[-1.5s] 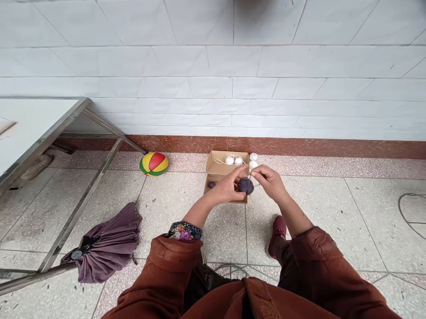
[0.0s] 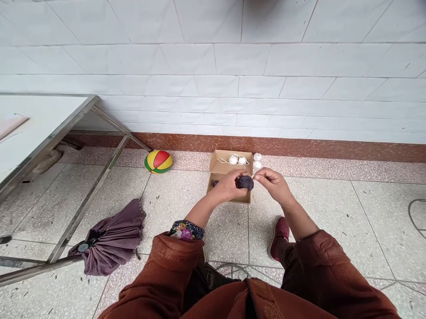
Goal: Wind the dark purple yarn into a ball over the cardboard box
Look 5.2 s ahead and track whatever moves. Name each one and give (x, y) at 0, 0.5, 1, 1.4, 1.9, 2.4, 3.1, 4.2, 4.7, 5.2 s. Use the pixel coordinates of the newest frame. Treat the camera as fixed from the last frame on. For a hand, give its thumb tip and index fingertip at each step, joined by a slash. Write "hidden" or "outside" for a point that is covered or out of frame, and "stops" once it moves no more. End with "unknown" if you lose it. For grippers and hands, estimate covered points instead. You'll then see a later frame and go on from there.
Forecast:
dark purple yarn ball: (245, 183) (238, 172) (251, 182) (241, 176) (249, 182) (242, 173) (254, 185) (253, 187) (242, 173) (252, 181)
left hand: (247, 192)/(250, 172) (243, 176)/(241, 168) (252, 190)/(255, 170) (246, 183)/(246, 172) (249, 186)/(256, 171) (244, 174)/(243, 167) (257, 185)/(261, 175) (254, 193)/(254, 180) (245, 176)/(243, 167) (250, 186)/(254, 169)
right hand: (254, 177)/(254, 182) (245, 187)/(245, 190) (254, 174)/(255, 179) (248, 185)/(247, 187) (254, 174)/(253, 179) (250, 179)/(250, 182) (256, 174)/(255, 178) (255, 175)/(255, 178) (247, 186)/(249, 191) (254, 174)/(255, 180)

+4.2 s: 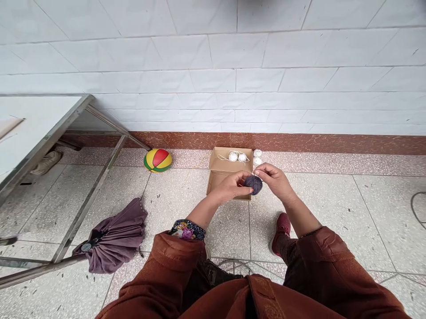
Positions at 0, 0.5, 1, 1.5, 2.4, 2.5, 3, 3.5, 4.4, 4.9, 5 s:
dark purple yarn ball: (253, 184) (241, 170) (252, 179) (242, 176) (250, 185) (252, 184) (239, 176) (240, 171) (240, 172) (250, 186) (251, 185)
left hand: (254, 190)/(253, 177) (245, 173)/(242, 164) (250, 183)/(253, 166) (245, 185)/(245, 166) (249, 193)/(253, 166) (250, 192)/(255, 167) (243, 184)/(244, 167) (244, 176)/(243, 164) (240, 176)/(243, 164) (248, 186)/(252, 167) (246, 184)/(253, 167)
right hand: (255, 172)/(255, 175) (247, 183)/(248, 188) (254, 171)/(255, 177) (251, 180)/(251, 183) (257, 171)/(257, 175) (255, 171)/(256, 176) (251, 180)/(250, 183) (246, 181)/(248, 187) (245, 184)/(246, 189) (250, 173)/(253, 177) (250, 173)/(253, 177)

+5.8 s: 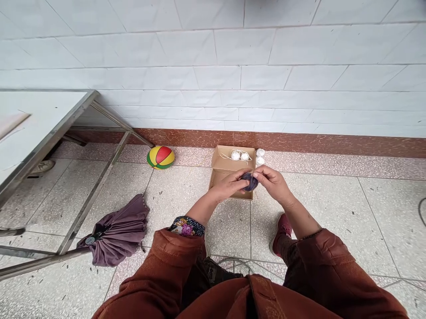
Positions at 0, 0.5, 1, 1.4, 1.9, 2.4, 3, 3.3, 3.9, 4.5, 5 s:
dark purple yarn ball: (249, 181) (246, 171) (240, 171) (256, 182) (241, 170) (255, 185) (245, 176) (255, 182) (253, 182) (241, 169) (254, 180)
left hand: (250, 183)/(255, 170) (244, 174)/(249, 165) (244, 172)/(244, 163) (253, 182)/(256, 167) (241, 171)/(242, 164) (252, 190)/(256, 174) (251, 184)/(246, 167) (254, 189)/(257, 166) (253, 189)/(256, 174) (244, 175)/(245, 164) (253, 185)/(257, 169)
right hand: (254, 175)/(253, 179) (252, 177)/(250, 181) (252, 185)/(253, 190) (259, 169)/(260, 176) (247, 186)/(248, 192) (257, 172)/(257, 177) (252, 184)/(251, 187) (258, 172)/(257, 177) (258, 172)/(258, 176) (248, 190)/(248, 194) (258, 170)/(259, 177)

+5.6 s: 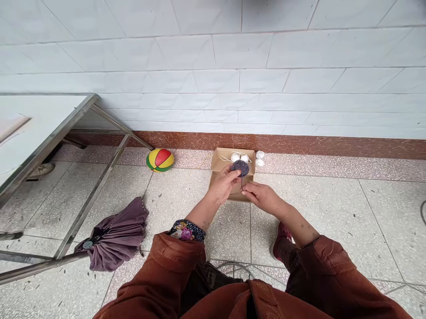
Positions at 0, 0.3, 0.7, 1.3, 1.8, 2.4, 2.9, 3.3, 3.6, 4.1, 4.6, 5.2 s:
dark purple yarn ball: (240, 168) (246, 179) (249, 174) (247, 178) (250, 174) (248, 179) (249, 176) (241, 170) (242, 176) (249, 177) (244, 179) (244, 171)
left hand: (241, 171)/(241, 166) (250, 183)/(250, 171) (248, 178)/(251, 170) (248, 181)/(248, 173) (249, 177)/(251, 169) (249, 182)/(250, 173) (246, 178)/(251, 170) (243, 173)/(242, 166) (246, 180)/(246, 168) (248, 180)/(254, 171) (247, 186)/(246, 169) (243, 175)/(245, 166)
right hand: (243, 192)/(242, 194) (256, 178)/(254, 181) (255, 178)/(251, 180) (258, 178)/(256, 181) (255, 177)/(255, 182) (260, 175)/(257, 180) (252, 182)/(247, 182) (245, 191)/(246, 196) (256, 181)/(254, 186) (255, 180)/(252, 183) (255, 181)/(253, 184) (248, 189)/(249, 195)

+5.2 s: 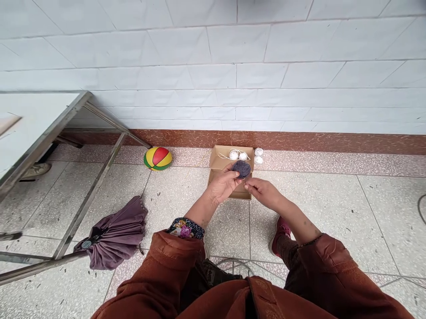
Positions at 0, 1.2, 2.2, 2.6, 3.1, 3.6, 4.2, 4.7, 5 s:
dark purple yarn ball: (241, 169) (239, 172) (246, 181) (242, 173) (234, 167) (256, 190) (240, 174) (250, 181) (239, 173)
left hand: (240, 173)/(243, 164) (241, 174)/(242, 166) (247, 185)/(250, 173) (238, 175)/(246, 168) (236, 170)/(235, 165) (253, 194)/(258, 178) (243, 177)/(240, 169) (247, 186)/(251, 168) (242, 177)/(240, 167)
right hand: (245, 187)/(247, 193) (242, 193)/(244, 197) (255, 171)/(256, 177) (253, 171)/(250, 176) (240, 192)/(240, 195) (258, 168)/(258, 173) (245, 191)/(246, 195) (252, 175)/(252, 182) (243, 194)/(246, 199)

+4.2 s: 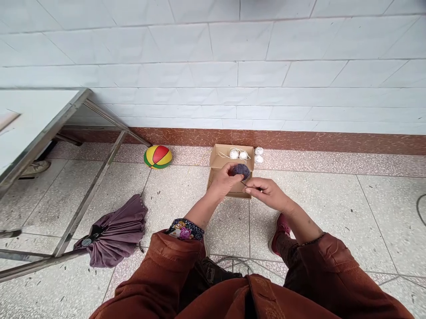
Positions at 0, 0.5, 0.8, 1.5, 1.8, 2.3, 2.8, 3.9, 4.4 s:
dark purple yarn ball: (240, 173) (251, 180) (239, 172) (240, 171) (251, 186) (239, 173) (253, 182) (238, 169) (252, 180)
left hand: (243, 175)/(241, 167) (248, 185)/(252, 167) (243, 176)/(240, 165) (242, 174)/(243, 165) (252, 191)/(255, 173) (243, 178)/(242, 168) (250, 188)/(254, 166) (240, 172)/(240, 166) (249, 185)/(255, 168)
right hand: (246, 189)/(246, 194) (253, 174)/(252, 180) (244, 193)/(246, 198) (244, 191)/(246, 196) (256, 175)/(255, 178) (245, 196)/(248, 201) (254, 176)/(252, 180) (243, 195)/(245, 200) (256, 173)/(256, 179)

